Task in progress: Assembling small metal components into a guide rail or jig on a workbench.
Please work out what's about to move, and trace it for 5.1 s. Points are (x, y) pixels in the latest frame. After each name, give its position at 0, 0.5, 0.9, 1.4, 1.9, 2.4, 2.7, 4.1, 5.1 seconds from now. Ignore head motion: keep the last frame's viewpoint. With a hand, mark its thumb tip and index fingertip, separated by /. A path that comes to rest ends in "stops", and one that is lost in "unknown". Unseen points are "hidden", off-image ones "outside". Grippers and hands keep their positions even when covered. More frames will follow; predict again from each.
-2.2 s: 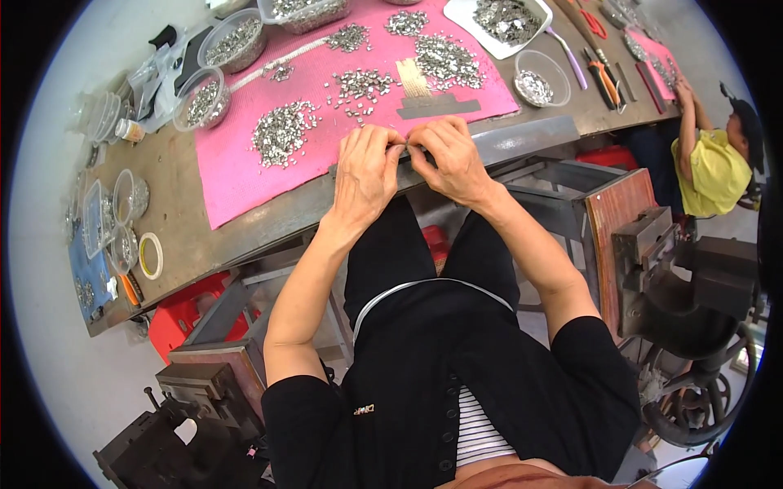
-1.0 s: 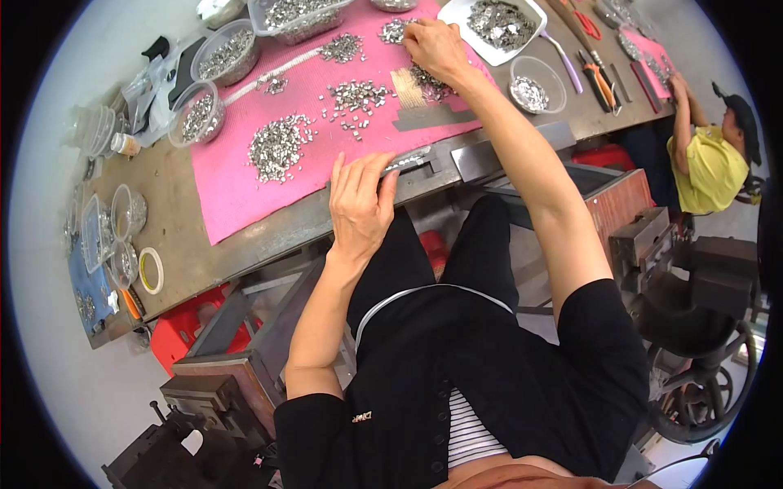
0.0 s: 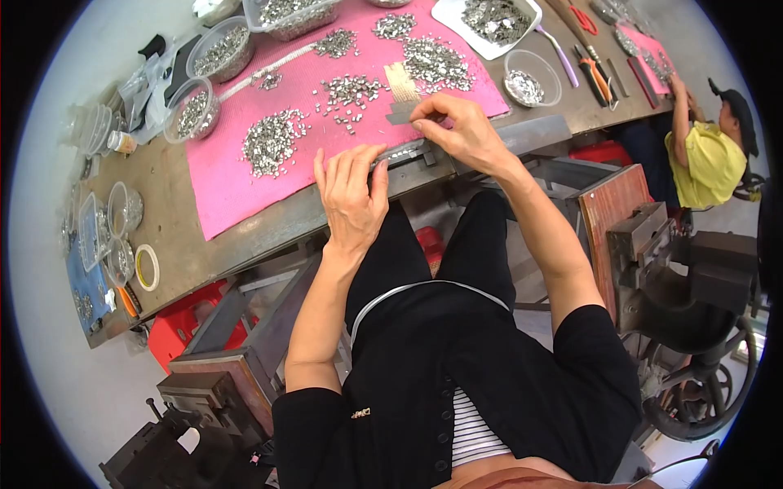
left hand: (381, 164)/(379, 146) (388, 168)/(382, 144) (387, 162)/(380, 139) (388, 128)/(386, 114) (415, 93)/(414, 86) (408, 90)/(405, 87) (406, 81)/(404, 77) (392, 96)/(394, 88) (372, 147)/(367, 141)
right hand: (418, 125)/(414, 119) (415, 149)/(412, 140) (422, 153)/(413, 143) (418, 99)/(420, 95) (441, 117)/(445, 114) (436, 122)/(440, 118) (434, 123)/(438, 119) (435, 123)/(439, 119) (413, 147)/(416, 142)

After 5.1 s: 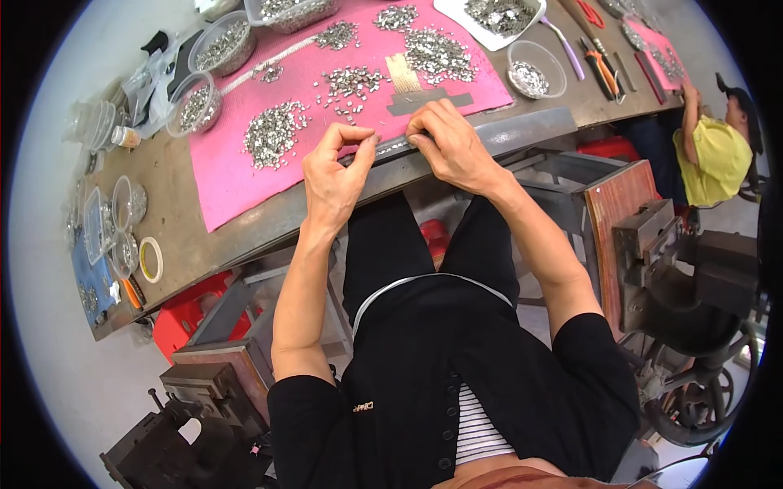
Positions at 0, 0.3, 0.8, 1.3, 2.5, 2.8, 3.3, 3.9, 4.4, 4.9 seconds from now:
dark metal guide rail jig: (384, 150) (389, 149) (398, 147) (400, 146) (391, 153) (376, 157) stops
pinch of small silver metal links: hidden hidden hidden hidden hidden hidden hidden (269, 68) (332, 125) (319, 131)
left hand: (373, 137)/(368, 132) (381, 143)/(377, 137) (390, 144)/(387, 140) (390, 147)/(387, 141) (393, 157)/(389, 139) (332, 129)/(329, 116) (285, 75)/(282, 58) (270, 70)/(268, 65) (332, 129)/(333, 121) (312, 140)/(310, 134)
right hand: (415, 137)/(418, 132) (414, 140)/(417, 133) (413, 95)/(405, 89) (416, 112)/(417, 107) (412, 144)/(412, 137) (394, 131)/(391, 124) (301, 67)/(296, 62) (288, 63)/(289, 61) (290, 69)/(295, 64) (386, 106)/(392, 99)

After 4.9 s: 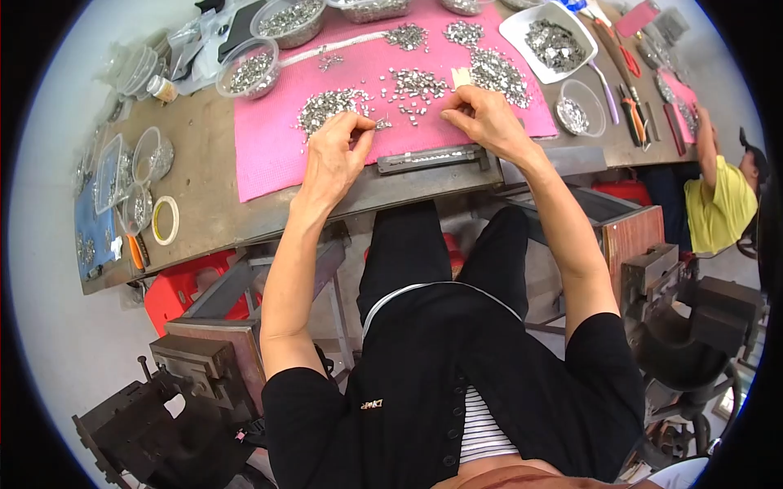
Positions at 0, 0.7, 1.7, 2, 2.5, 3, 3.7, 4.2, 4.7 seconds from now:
dark metal guide rail jig: (431, 159) (431, 159) (411, 160) (416, 161) (426, 159) (422, 160) stops
left hand: (369, 131)/(367, 125) (367, 148)/(367, 142) (392, 156)/(387, 151) (408, 160)/(404, 152) (411, 158)/(409, 152) (373, 139)/(384, 133) (333, 137)/(335, 126) (367, 136)/(362, 133) (366, 140)/(363, 136)
right hand: (445, 115)/(450, 110) (460, 125)/(457, 120) (426, 157)/(428, 150) (429, 157)/(429, 150) (445, 153)/(441, 145) (453, 153)/(449, 144) (415, 127)/(412, 119) (406, 124)/(410, 118) (414, 128)/(419, 122)

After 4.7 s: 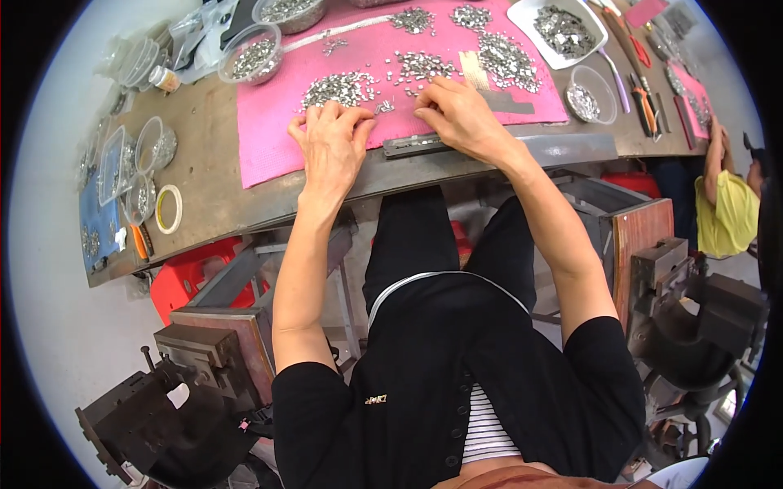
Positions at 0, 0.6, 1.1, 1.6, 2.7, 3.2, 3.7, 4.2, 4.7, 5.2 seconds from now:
dark metal guide rail jig: (427, 144) (427, 144) (442, 139) (444, 142) (431, 145) (431, 145) (431, 145) (431, 143) (440, 142) (446, 139)
left hand: (372, 124)/(368, 119) (381, 124)/(380, 118) (428, 139)/(424, 133) (430, 145)/(429, 137) (376, 111)/(367, 109) (371, 125)/(366, 121) (378, 134)/(373, 129) (377, 132)/(375, 127) (429, 137)/(427, 132) (440, 138)/(437, 131)
right hand: (421, 111)/(426, 106) (443, 136)/(446, 129) (453, 125)/(452, 116) (426, 104)/(421, 98) (397, 103)/(402, 95) (412, 114)/(411, 109) (421, 114)/(419, 109) (458, 137)/(461, 130) stops

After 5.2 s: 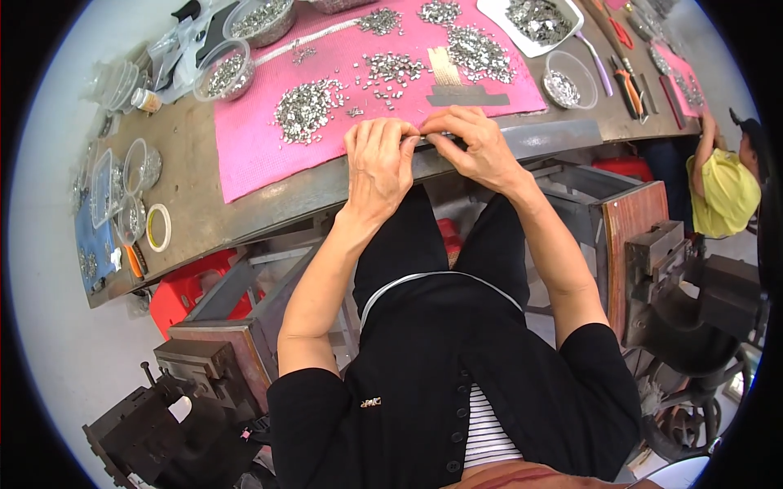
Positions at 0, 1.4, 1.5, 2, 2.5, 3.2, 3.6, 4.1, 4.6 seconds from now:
dark metal guide rail jig: (421, 139) (426, 138) (430, 137) (422, 137) (451, 149) (656, 261) (658, 262) stops
large black press handwheel: (690, 396) (690, 396) (690, 396) (690, 396) (690, 396) (690, 396) (690, 396) (707, 404) (696, 413)
left hand: (414, 139)/(410, 132) (416, 139)/(413, 132) (420, 138)/(417, 131) (410, 158)/(406, 126) (410, 150)/(414, 128) (665, 233)/(674, 232) (668, 240)/(673, 235) (635, 292)/(664, 248) (641, 296)/(671, 256)
right hand: (437, 138)/(431, 129) (448, 124)/(442, 116) (450, 124)/(445, 117) (445, 132)/(440, 114) (493, 192)/(511, 154) (630, 276)/(647, 292) (638, 292)/(653, 294) (656, 425)/(652, 431) unknown

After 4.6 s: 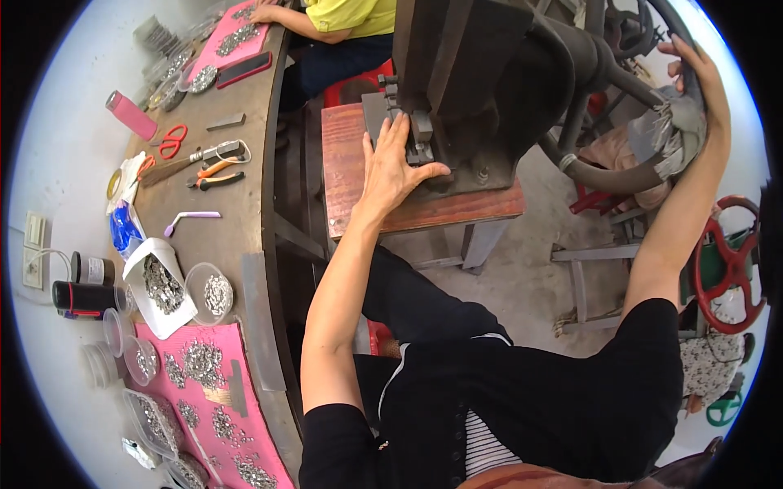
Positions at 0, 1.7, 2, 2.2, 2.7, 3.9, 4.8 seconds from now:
dark metal guide rail jig: (410, 138) (422, 147) (412, 152) (335, 226) (280, 416) (271, 420) (272, 425)
large black press handwheel: (624, 79) hidden (604, 81) stops
left hand: (446, 174)/(402, 117) (404, 154)/(396, 113) (405, 165)/(398, 146) (334, 242)/(316, 231) (291, 423)/(275, 427) (304, 475)/(295, 463) (291, 460)/(273, 473)

